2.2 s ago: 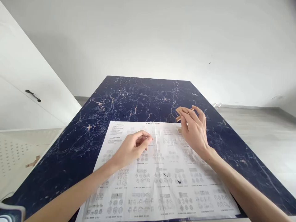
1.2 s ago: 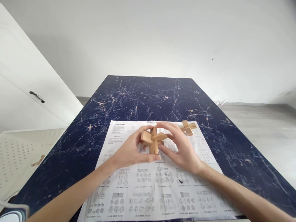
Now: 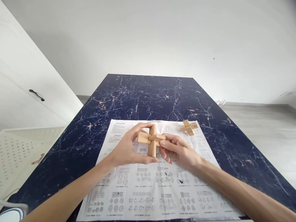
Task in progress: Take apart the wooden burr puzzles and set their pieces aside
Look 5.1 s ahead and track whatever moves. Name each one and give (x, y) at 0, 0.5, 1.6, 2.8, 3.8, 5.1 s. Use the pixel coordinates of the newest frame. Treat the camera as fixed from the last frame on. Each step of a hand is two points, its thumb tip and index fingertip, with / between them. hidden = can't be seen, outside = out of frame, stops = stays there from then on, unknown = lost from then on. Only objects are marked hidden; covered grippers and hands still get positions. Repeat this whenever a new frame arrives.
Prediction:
flat wooden puzzle slat with side notch: (153, 142) (153, 145) (151, 148) (145, 133) (148, 136) (139, 137)
flat slotted wooden puzzle slat: (153, 138) (151, 142) (152, 143) (167, 133) (157, 142) (157, 142)
flat slotted wooden puzzle slat: (151, 139) (153, 143) (151, 146) (145, 135) (150, 145) (148, 185)
left hand: (158, 163)/(155, 127) (160, 162)/(156, 131) (157, 166)/(155, 136) (152, 144)/(146, 119) (155, 152)/(152, 124) (141, 125)/(144, 129)
right hand: (159, 141)/(159, 147) (160, 144)/(158, 144) (159, 147)/(158, 152) (163, 139)/(163, 124) (162, 144)/(158, 146) (158, 168)/(151, 170)

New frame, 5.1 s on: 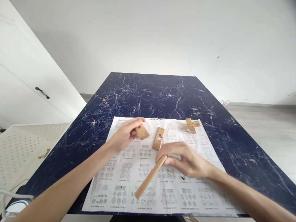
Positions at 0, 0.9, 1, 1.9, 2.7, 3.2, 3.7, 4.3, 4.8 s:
flat wooden puzzle slat with side notch: (142, 132) (146, 137) (146, 137) hidden (135, 130) (124, 131) (112, 132) stops
flat slotted wooden puzzle slat: (159, 139) (159, 139) (159, 139) (141, 132) (141, 130) (128, 128) (117, 126) stops
flat slotted wooden puzzle slat: (151, 177) (168, 141) (167, 140) (143, 131) (147, 133) (134, 127) (123, 122) stops
notched wooden puzzle block: (191, 126) (191, 126) (191, 126) (191, 126) (191, 126) (191, 126) (187, 125) (182, 124) (168, 146)
narrow-waisted wooden puzzle block marked 3: (191, 125) (191, 125) (191, 125) (191, 125) (191, 125) (191, 125) (186, 125) (181, 125) (166, 144)
notched wooden puzzle block: (191, 126) (191, 126) (191, 126) (191, 126) (191, 126) (191, 126) (187, 125) (182, 124) (167, 146)
left hand: (144, 121)/(146, 126) (146, 129)/(144, 124) (147, 130)/(147, 126) (142, 134)/(143, 132) (154, 140)/(155, 128) (133, 124)/(130, 118) (144, 130)/(148, 126) (150, 141)/(155, 142) (164, 146)/(160, 143)
right hand: (160, 162)/(154, 164) (167, 129)/(167, 130) (166, 130)/(166, 130) (163, 138)/(158, 136) (163, 139)/(158, 138) (164, 139)/(159, 138) (177, 125)/(172, 121) (182, 120)/(175, 118) (172, 133)/(163, 133)

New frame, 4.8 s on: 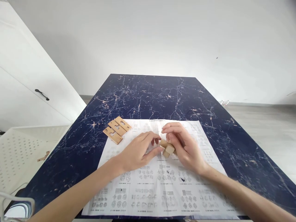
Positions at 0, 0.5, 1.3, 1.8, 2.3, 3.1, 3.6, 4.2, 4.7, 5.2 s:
notched wooden puzzle block: (168, 149) (159, 133) (153, 132) (156, 136) (157, 136) (155, 141) (156, 139) (163, 143) (169, 132) (165, 143)
narrow-waisted wooden puzzle block marked 3: (167, 146) (160, 133) (157, 132) (159, 139) (159, 139) (160, 146) (157, 141) (154, 145) (151, 138) (154, 140)
notched wooden puzzle block: (167, 149) (159, 134) (155, 134) (157, 141) (158, 141) (155, 143) (151, 137) (154, 141) (148, 139) (150, 138)
left hand: (164, 148)/(160, 145) (154, 131)/(154, 133) (163, 145)/(156, 125) (164, 152)/(161, 133) (165, 151)/(159, 129) (155, 142)/(164, 143) (160, 143)/(164, 138) (157, 132)/(166, 135) (149, 125)/(161, 131) (155, 129)/(155, 135)
right hand: (172, 135)/(164, 135) (173, 133)/(169, 129) (165, 138)/(165, 130) (166, 140)/(164, 139) (166, 139)/(167, 140) (167, 150)/(160, 143) (161, 149)/(161, 139) (164, 144)/(161, 139) (168, 134)/(168, 135) (162, 135)/(169, 143)

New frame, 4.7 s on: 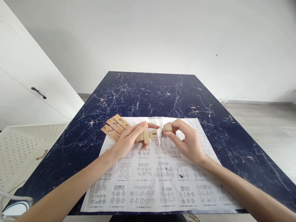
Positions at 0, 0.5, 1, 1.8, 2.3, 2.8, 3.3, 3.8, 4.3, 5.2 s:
notched wooden puzzle block: (167, 129) (163, 141) (162, 143) (161, 147) (163, 141) (163, 141) (161, 140) (149, 140) (144, 134) (136, 127)
narrow-waisted wooden puzzle block marked 3: (149, 135) (152, 138) (156, 138) (163, 126) (168, 132) (171, 140) (166, 140) (155, 140) (149, 133) (140, 126)
notched wooden puzzle block: (146, 136) (148, 135) (150, 134) (160, 141) (150, 137) (148, 138) (149, 139) (145, 141) (140, 136) (133, 129)
left hand: (147, 123)/(159, 129) (153, 126)/(153, 132) (156, 132)/(155, 132) (161, 151)/(162, 150) (155, 136)/(152, 129) (150, 133)/(148, 131) (163, 151)/(156, 132) (162, 152)/(157, 132) (155, 142)/(150, 127) (147, 131)/(136, 118)
right hand: (166, 131)/(166, 133) (160, 133)/(167, 140) (159, 140)/(164, 145) (170, 123)/(177, 139) (173, 123)/(182, 128) (166, 130)/(174, 137) (163, 131)/(164, 133) (161, 137)/(155, 132) stops

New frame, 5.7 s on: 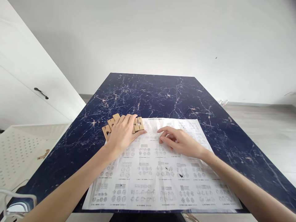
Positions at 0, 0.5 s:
left hand: (147, 130)/(138, 118) (141, 126)/(138, 113)

